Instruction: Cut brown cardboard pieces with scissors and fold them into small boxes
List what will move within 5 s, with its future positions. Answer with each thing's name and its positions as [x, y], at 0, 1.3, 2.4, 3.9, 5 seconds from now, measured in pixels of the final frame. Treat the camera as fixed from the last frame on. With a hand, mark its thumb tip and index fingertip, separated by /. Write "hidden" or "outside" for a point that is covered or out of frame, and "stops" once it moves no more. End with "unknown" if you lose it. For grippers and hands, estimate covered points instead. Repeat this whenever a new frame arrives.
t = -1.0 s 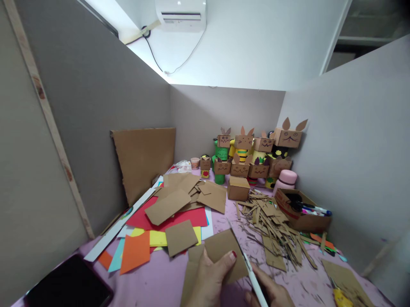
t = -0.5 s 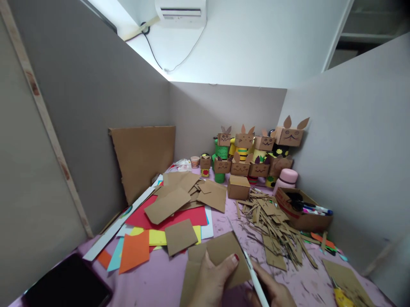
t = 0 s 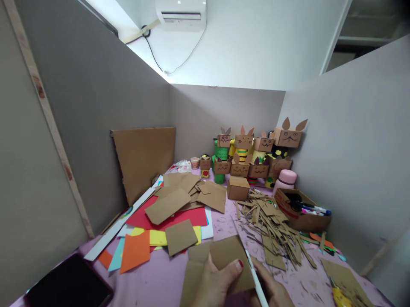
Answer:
white-handled scissors: [252, 269] [263, 258] [259, 247] stops
stack of small brown cardboard rectangles: [229, 262] [205, 245] [213, 248] [237, 288] [236, 288]
left hand: [240, 260]/[233, 241] [202, 228]/[215, 238] [217, 235]/[217, 231] [230, 278]/[230, 270] [226, 271]/[229, 272]
right hand: [250, 294]/[241, 258] [254, 265]/[255, 243] [227, 278]/[227, 277] [253, 278]/[251, 259] [249, 282]/[236, 267]

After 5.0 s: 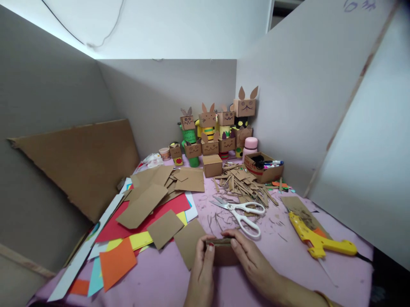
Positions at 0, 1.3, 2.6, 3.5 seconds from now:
left hand: [211, 243]/[215, 241] [216, 254]/[226, 244] [216, 264]/[208, 244] [217, 250]/[215, 240]
right hand: [231, 242]/[220, 235] [236, 259]/[225, 235] [240, 257]/[238, 257] [239, 256]/[233, 250]

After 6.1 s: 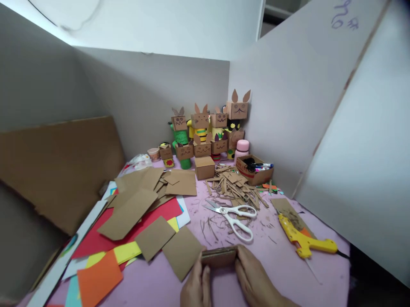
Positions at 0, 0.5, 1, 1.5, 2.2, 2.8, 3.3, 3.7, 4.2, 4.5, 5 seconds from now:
stack of small brown cardboard rectangles: [219, 258] [221, 282] [223, 288] [230, 303] [217, 257] [205, 231] [212, 224] [217, 220] stops
brown cardboard square: [183, 252] [183, 252] [183, 252] [183, 252] [183, 252] [183, 252] [195, 254] [160, 240] [162, 240] [163, 233] [171, 218]
left hand: [205, 270]/[208, 254] [209, 297]/[210, 276] [213, 305]/[214, 276] outside/[224, 294] [213, 267]/[212, 242] [190, 231]/[192, 218] [193, 272]/[190, 232] [156, 259]/[155, 226] [154, 258]/[162, 219] [157, 250]/[163, 214] [175, 225]/[169, 207]
right hand: [238, 263]/[228, 261] [244, 285]/[232, 283] [243, 291]/[229, 280] unknown

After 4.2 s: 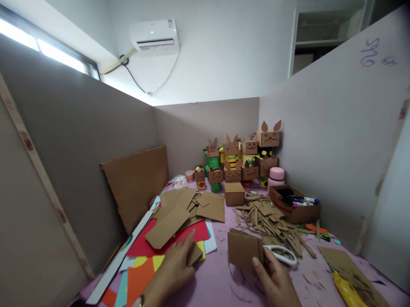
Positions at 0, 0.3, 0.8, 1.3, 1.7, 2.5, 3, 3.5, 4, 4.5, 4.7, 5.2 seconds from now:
stack of small brown cardboard rectangles: [245, 250] [244, 251] [245, 250] [238, 258] [234, 265] [242, 249] [242, 249] [236, 253] [230, 268] [234, 287] [233, 293] [235, 299]
brown cardboard square: [194, 253] [195, 246] [203, 234] [198, 238] stops
left hand: [187, 269]/[195, 234] [190, 261]/[197, 228] [206, 242]/[202, 223] [227, 260]/[223, 241] [228, 263]/[227, 246] [203, 247]/[203, 240] [202, 247]/[202, 240] [208, 248]/[210, 242] [218, 256]/[219, 245] [222, 277]/[224, 269] [221, 287]/[222, 275] [217, 284]/[223, 274]
right hand: [254, 258]/[252, 248] [253, 258]/[251, 247] [254, 256]/[251, 245] [249, 261]/[243, 249] [248, 260]/[240, 255] [265, 246]/[261, 249] [265, 247]/[260, 248] [260, 248]/[254, 251] [246, 265]/[236, 260] [245, 280]/[240, 277] [244, 292]/[240, 291] [247, 284]/[243, 301]

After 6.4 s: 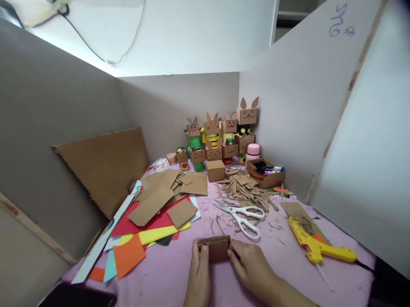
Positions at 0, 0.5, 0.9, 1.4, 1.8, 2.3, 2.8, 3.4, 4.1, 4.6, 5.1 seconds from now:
stack of small brown cardboard rectangles: [215, 249] [214, 252] [214, 253] [213, 254] [214, 255] [215, 258] [215, 256] [216, 258] [218, 260] [211, 222] [221, 231]
right hand: [231, 251]/[229, 261] [231, 255]/[227, 267] [231, 256]/[226, 265] [232, 247]/[231, 257] [225, 248]/[221, 255] [225, 249]/[223, 260] [222, 259]/[224, 262] [224, 261]/[225, 263] [224, 261]/[226, 260] [228, 230]/[220, 209] [222, 252]/[213, 220]

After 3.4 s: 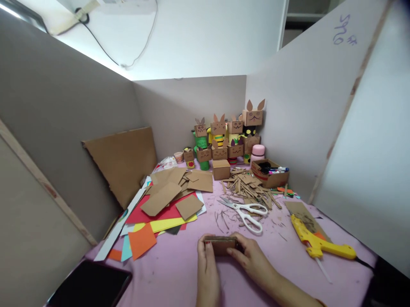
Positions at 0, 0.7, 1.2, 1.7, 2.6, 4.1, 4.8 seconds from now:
stack of small brown cardboard rectangles: [220, 246] [222, 247] [217, 214] [226, 222] [217, 220] [221, 222] [222, 220]
left hand: [206, 241]/[208, 234] [213, 238]/[214, 235] [214, 212]/[216, 208] [220, 218]/[223, 214] [214, 216]/[211, 213] [216, 217]/[218, 208] [218, 218]/[219, 210]
right hand: [228, 249]/[228, 251] [228, 248]/[229, 248] [232, 219]/[225, 202] [227, 237]/[219, 211] [228, 218]/[225, 212] [228, 218]/[226, 218] [230, 215]/[227, 217]

